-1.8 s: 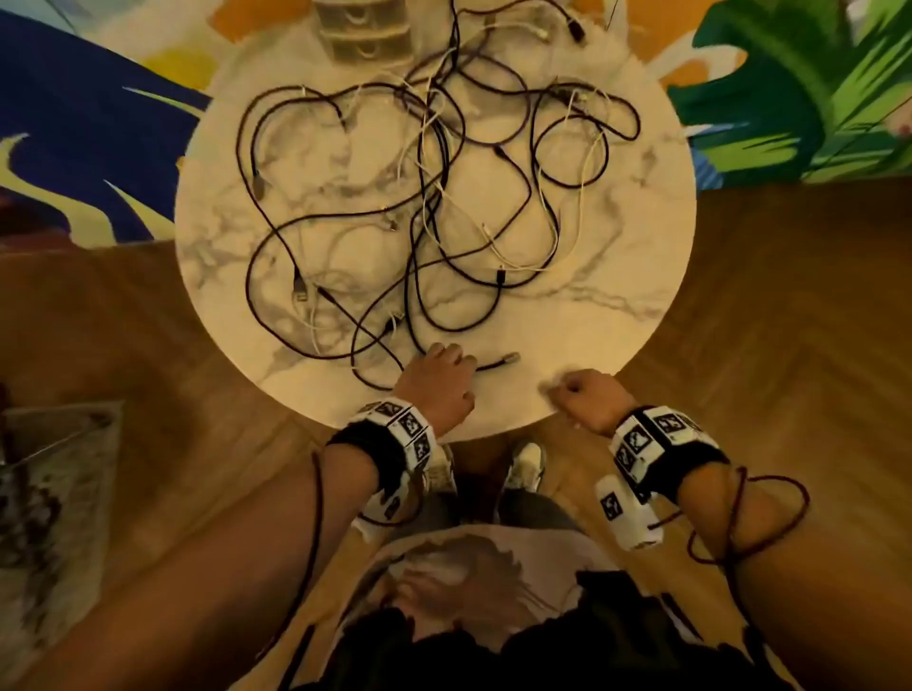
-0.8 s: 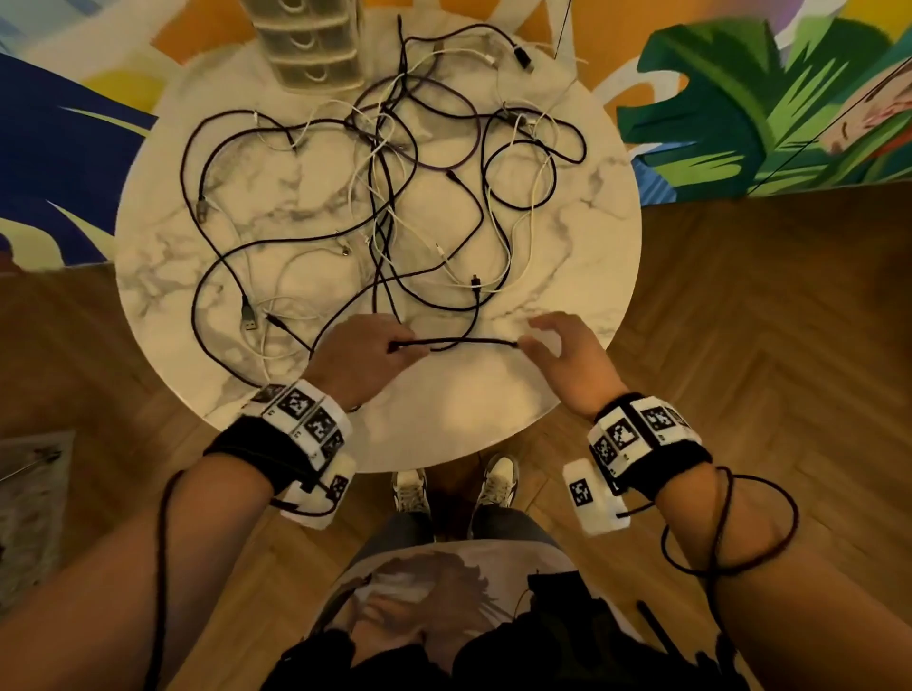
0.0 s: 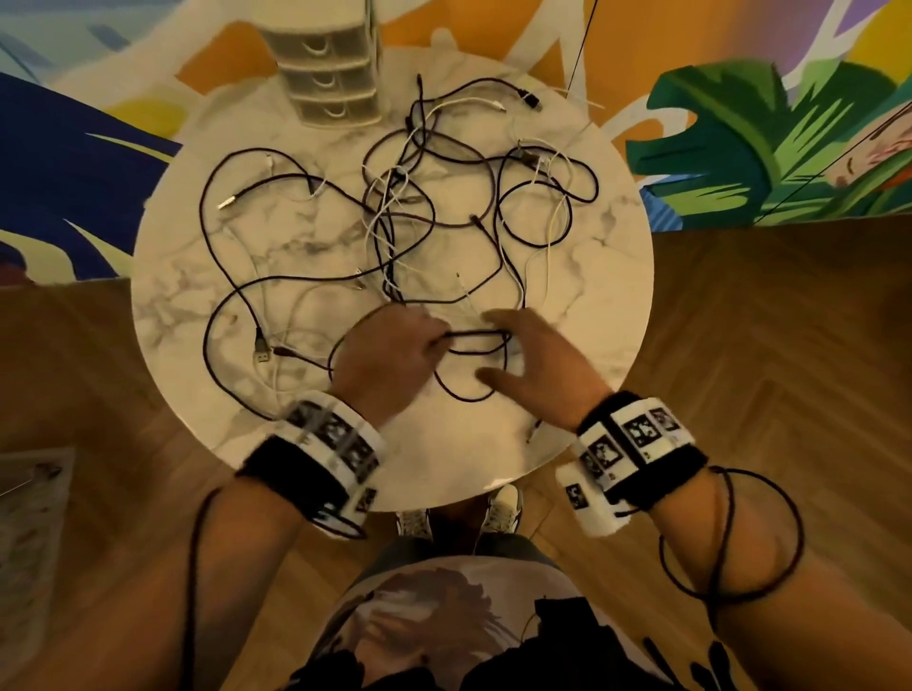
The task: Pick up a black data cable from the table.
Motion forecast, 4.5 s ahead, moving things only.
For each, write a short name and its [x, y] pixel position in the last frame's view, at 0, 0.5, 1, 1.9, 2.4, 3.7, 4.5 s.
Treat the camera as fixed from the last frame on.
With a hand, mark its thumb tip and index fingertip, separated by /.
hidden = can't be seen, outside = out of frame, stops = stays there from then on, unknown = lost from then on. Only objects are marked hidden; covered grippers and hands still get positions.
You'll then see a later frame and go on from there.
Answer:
black data cable (first of the bunch): [473, 333] [475, 299] [440, 313] [446, 285] [657, 372] [663, 433] [624, 414]
black data cable: [392, 285] [392, 285] [392, 285] [392, 285] hidden [389, 358] [502, 362]
left hand: [450, 332]/[448, 331] [378, 327]/[374, 334] [410, 339]/[406, 350] [379, 302]/[376, 327] [775, 282]/[770, 299] [527, 414]/[513, 401] [466, 359]/[446, 366]
right hand: [483, 367]/[484, 323] [578, 265]/[603, 303] [448, 313]/[479, 339] [517, 256]/[556, 303] [624, 423]/[628, 445] [667, 360]/[634, 384] [624, 336]/[605, 359]

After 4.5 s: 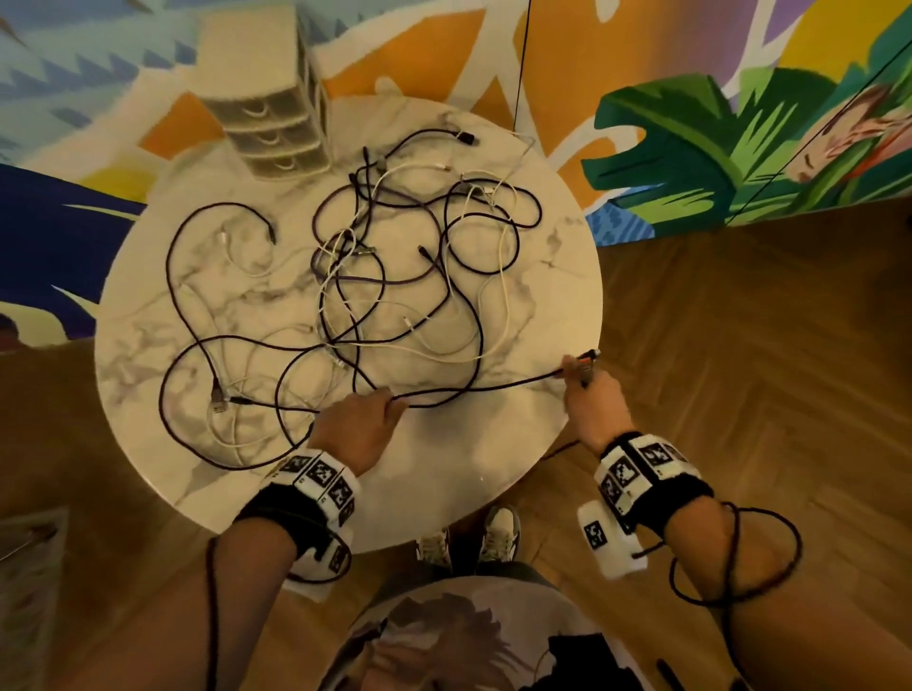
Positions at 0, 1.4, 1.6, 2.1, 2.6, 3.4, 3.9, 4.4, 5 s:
black data cable (first of the bunch): [573, 435] [590, 403] [606, 380] [519, 359] [561, 357] [551, 341] [459, 326] [521, 318] [557, 400]
black data cable: [463, 389] [424, 409] [387, 380] [429, 364] [414, 356] [394, 347] [373, 342] [383, 327] [440, 388]
left hand: [409, 394]/[396, 402] [419, 415]/[411, 395] [348, 431]/[337, 388] [444, 394]/[439, 392] [377, 357]/[368, 345] [374, 358]/[366, 373] [369, 372]/[373, 360] [337, 352]/[334, 351] [388, 363]/[376, 367]
right hand: [565, 357]/[552, 381] [453, 404]/[440, 393] [493, 362]/[477, 346] [450, 332]/[462, 357] [518, 279]/[535, 328] [461, 297]/[457, 258] [418, 300]/[411, 308] [491, 286]/[501, 320] [528, 370]/[532, 384]

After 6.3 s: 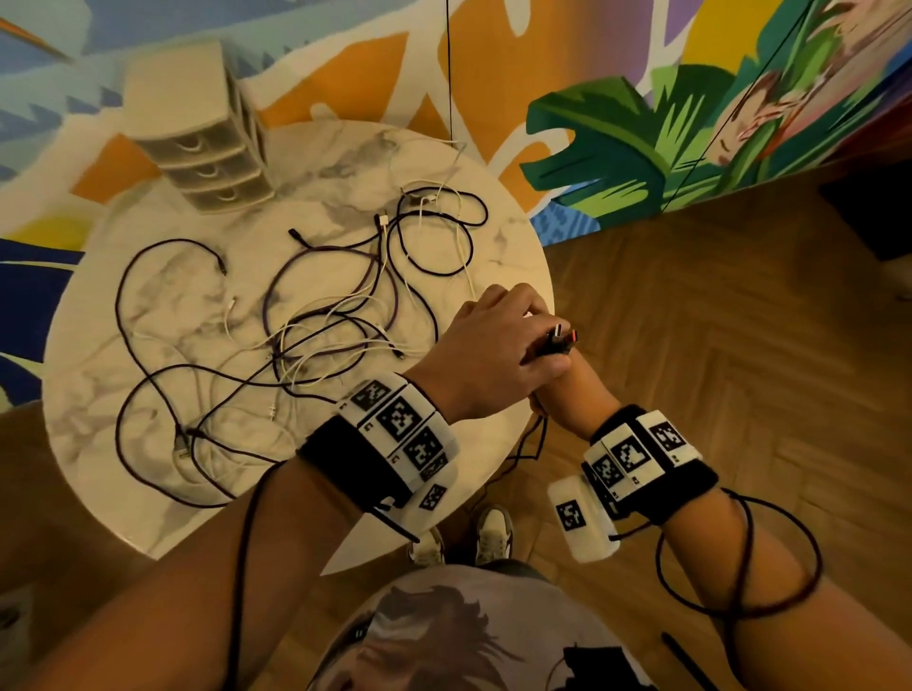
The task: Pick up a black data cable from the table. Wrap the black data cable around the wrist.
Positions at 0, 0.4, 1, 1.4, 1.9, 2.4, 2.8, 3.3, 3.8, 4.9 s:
black data cable (first of the bunch): [544, 385] [568, 337] [584, 379] [624, 357] [601, 379] [559, 383] [517, 407] [485, 412] [434, 422] [493, 383]
black data cable: [135, 390] [135, 390] [135, 390] [135, 390] [135, 390] [135, 390] [135, 390] [136, 391] [207, 410] [381, 408]
left hand: [565, 352]/[566, 325] [590, 292]/[585, 339] [738, 222]/[691, 251] [688, 235]/[646, 287] [631, 333]/[604, 332] [561, 362]/[537, 348] [309, 456]/[305, 446] [330, 447]/[320, 438] [412, 394]/[404, 389] [292, 435]/[292, 450]
right hand: [514, 365]/[521, 344] [546, 351]/[544, 366] [588, 426]/[595, 443] [591, 394]/[609, 408] [567, 364]/[573, 380] [520, 364]/[519, 383] [477, 367]/[475, 406] [444, 386]/[447, 426] [388, 418]/[392, 456] [506, 310]/[496, 354]

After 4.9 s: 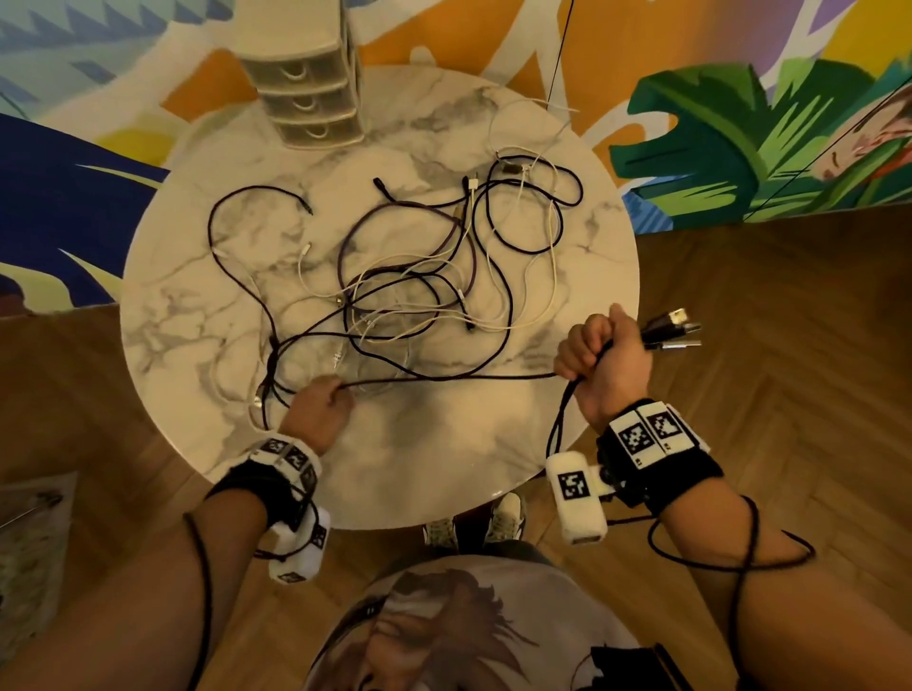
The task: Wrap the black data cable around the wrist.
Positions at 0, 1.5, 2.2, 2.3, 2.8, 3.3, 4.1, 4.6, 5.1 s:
black data cable (first of the bunch): [584, 378] [565, 356] [495, 362] [500, 364] [573, 328] [578, 331] [810, 379] [870, 338] [853, 341]
black data cable: [442, 378] [464, 347] [444, 356] [442, 371] [465, 354] [502, 335] hidden hidden hidden
left hand: [356, 389]/[353, 403] [413, 389]/[406, 374] [439, 377]/[442, 372] [431, 388]/[430, 381] [359, 383]/[364, 360] [480, 376]/[464, 394] [723, 447]/[692, 400] outside outside
right hand: [611, 303]/[598, 348] [564, 291]/[516, 322] [461, 330]/[432, 355] [467, 330]/[440, 361] [565, 265]/[533, 300] [584, 257]/[533, 290] [869, 301]/[793, 321] [794, 359]/[811, 382] [742, 430]/[735, 431]

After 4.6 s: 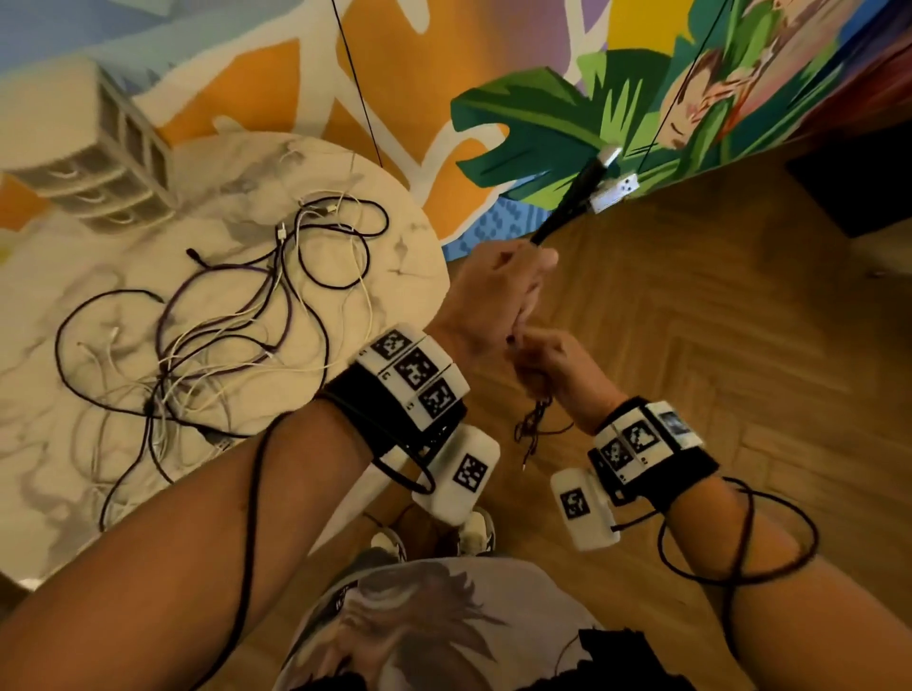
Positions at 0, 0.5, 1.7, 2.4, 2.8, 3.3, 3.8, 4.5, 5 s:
black data cable (first of the bunch): [530, 321] [574, 317] [449, 356] [418, 414] [369, 418] [314, 417] [334, 417] [332, 397] [341, 384]
black data cable: [128, 470] [128, 470] [128, 470] [125, 483] [230, 480] [287, 420] [347, 419] [331, 465] [351, 432]
left hand: [551, 253]/[528, 292] [590, 274]/[549, 304] [426, 350]/[427, 320] [193, 414]/[181, 433] [177, 445]/[173, 459] [245, 424]/[251, 433] [301, 432]/[306, 460] [313, 371]/[319, 371] [296, 367]/[298, 316]
right hand: [506, 349]/[511, 369] [570, 411]/[569, 412] [426, 354]/[403, 367] [388, 381]/[400, 414] [334, 405]/[357, 443] [274, 387]/[251, 417] [306, 388]/[288, 418] [318, 406]/[307, 405] [311, 370]/[302, 393]

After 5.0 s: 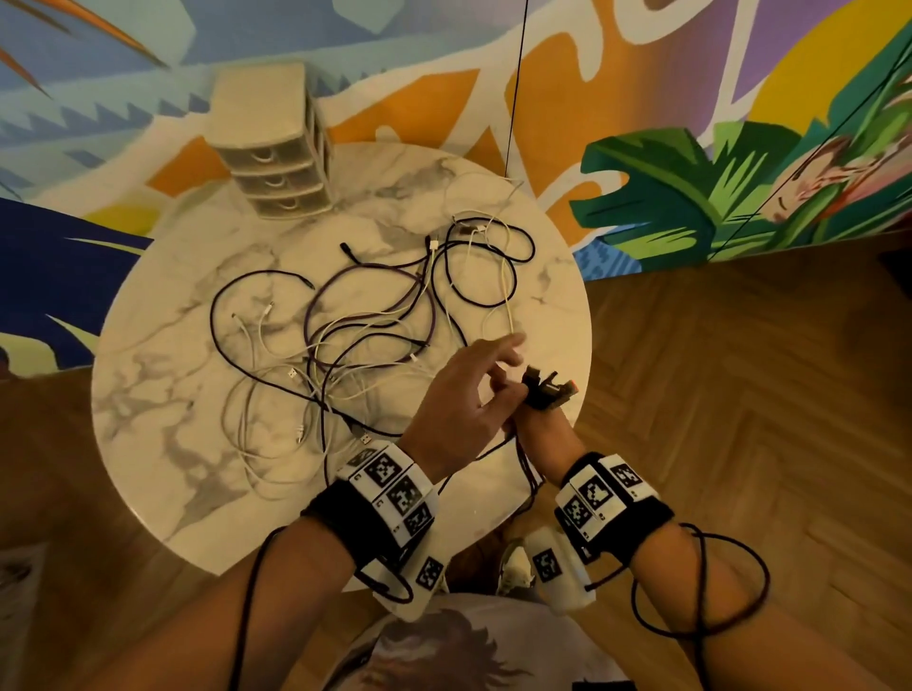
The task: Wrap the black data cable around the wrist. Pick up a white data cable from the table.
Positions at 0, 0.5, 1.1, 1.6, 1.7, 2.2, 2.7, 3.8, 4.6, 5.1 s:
black data cable (first of the bunch): [534, 406] [625, 392] [548, 386] [583, 370] [596, 363] [642, 400] [770, 444] [692, 381] [707, 353] [676, 360]
black data cable: [492, 449] [489, 428] [488, 413] [441, 359] [447, 337] [624, 423] hidden hidden hidden hidden
left hand: [519, 384]/[525, 335] [393, 460]/[388, 489] [480, 418]/[474, 421] [323, 396]/[330, 428] [374, 414]/[372, 464] [597, 410]/[587, 384] [633, 473]/[616, 447] outside/[877, 228] [744, 358]/[716, 371] [713, 367]/[698, 383]
right hand: [501, 386]/[497, 407] [667, 338]/[652, 374] [514, 358]/[479, 374] [585, 314]/[539, 324] [608, 305]/[558, 311] [633, 341]/[583, 369] [788, 370]/[718, 401] [700, 524]/[707, 547] [663, 437]/[690, 467] [669, 446]/[685, 473]

